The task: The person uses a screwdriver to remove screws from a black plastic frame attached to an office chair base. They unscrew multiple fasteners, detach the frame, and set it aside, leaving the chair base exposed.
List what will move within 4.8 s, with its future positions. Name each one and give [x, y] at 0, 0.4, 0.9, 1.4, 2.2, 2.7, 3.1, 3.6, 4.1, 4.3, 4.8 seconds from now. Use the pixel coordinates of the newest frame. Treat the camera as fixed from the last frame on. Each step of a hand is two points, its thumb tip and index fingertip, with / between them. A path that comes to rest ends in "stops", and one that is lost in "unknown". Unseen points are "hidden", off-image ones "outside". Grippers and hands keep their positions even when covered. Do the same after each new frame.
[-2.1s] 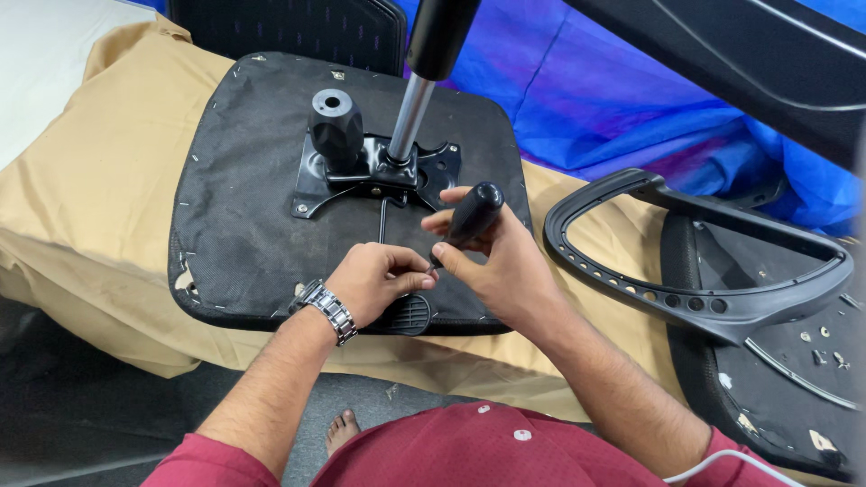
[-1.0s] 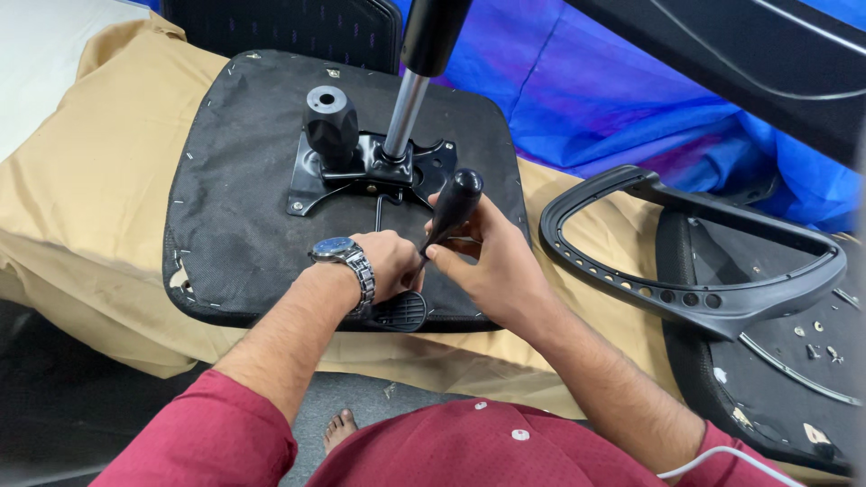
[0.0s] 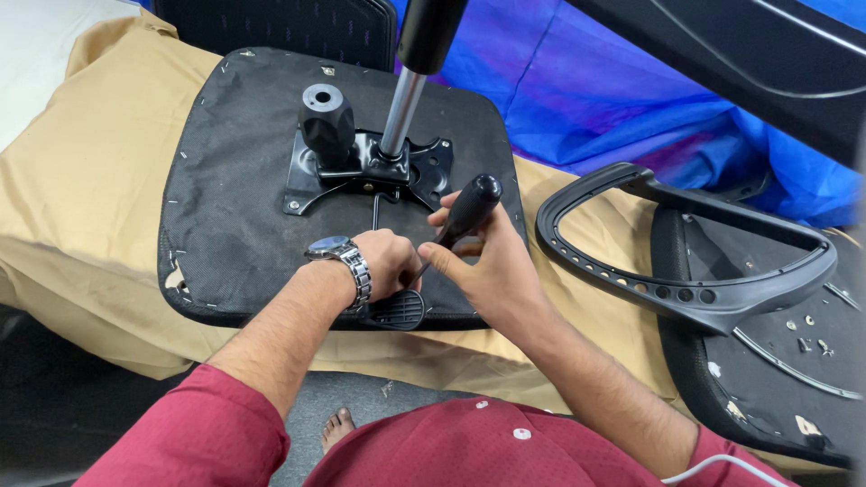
right hand: [427, 253]/[449, 206] [423, 264]/[445, 225] [426, 267]/[452, 228] [423, 267]/[440, 231] [427, 270]/[446, 246] [428, 258]/[446, 221] [426, 271]/[443, 232] [426, 263]/[440, 217] [423, 264]/[436, 225] [419, 269]/[433, 244] [427, 269]/[440, 240]

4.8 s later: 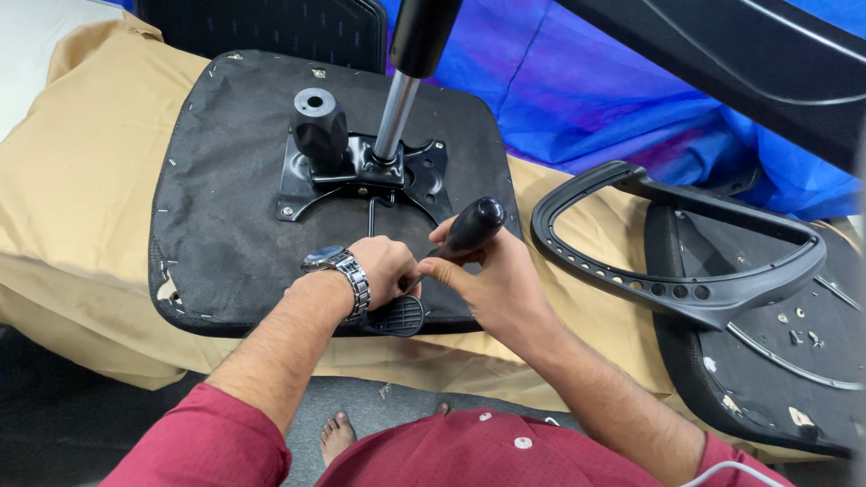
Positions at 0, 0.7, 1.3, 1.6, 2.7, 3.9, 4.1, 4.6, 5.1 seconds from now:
black-handled screwdriver: [460, 237] [457, 232] [458, 235] [457, 233] [456, 230] [447, 218] [453, 219] [461, 221] [461, 216]
right hand: [425, 271]/[438, 241] [424, 261]/[437, 226] [426, 268]/[440, 234] [427, 266]/[438, 217] [427, 268]/[437, 234] [419, 261]/[432, 222] [428, 255]/[437, 216] [429, 254]/[442, 209] [429, 253]/[453, 210]

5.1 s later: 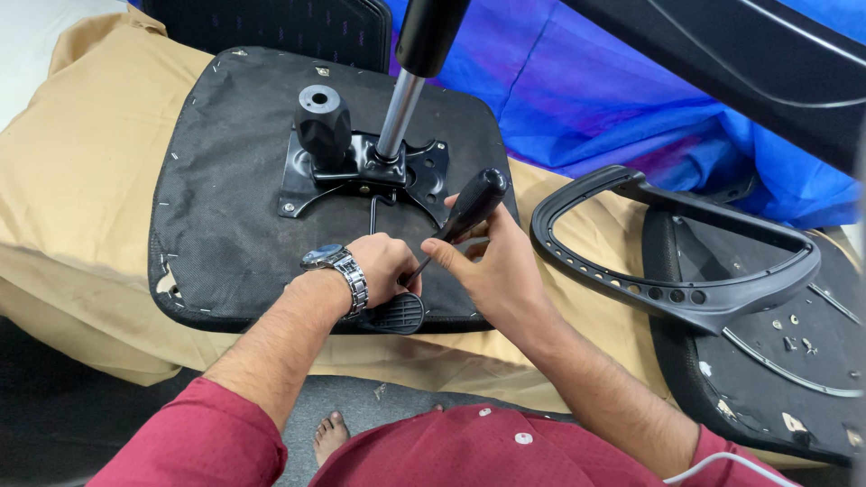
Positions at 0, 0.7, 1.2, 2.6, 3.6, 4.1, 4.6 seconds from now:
right hand: [432, 252]/[456, 210] [439, 241]/[457, 193] [429, 254]/[450, 212] [435, 250]/[452, 219] [432, 254]/[451, 216] [429, 256]/[441, 223] [433, 247]/[437, 203]

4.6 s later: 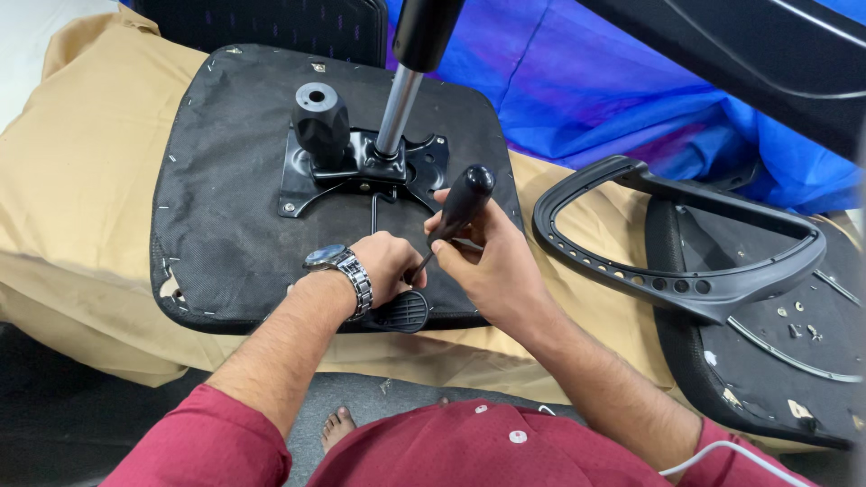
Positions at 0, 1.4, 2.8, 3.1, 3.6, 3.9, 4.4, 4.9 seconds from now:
black-handled screwdriver: [456, 214] [467, 218] [470, 213] [469, 214] [476, 211] [470, 212] [475, 218] [469, 214]
right hand: [433, 245]/[437, 200] [429, 250]/[447, 206] [434, 243]/[450, 202] [436, 249]/[450, 205] [445, 242]/[460, 199] [437, 246]/[451, 202] stops

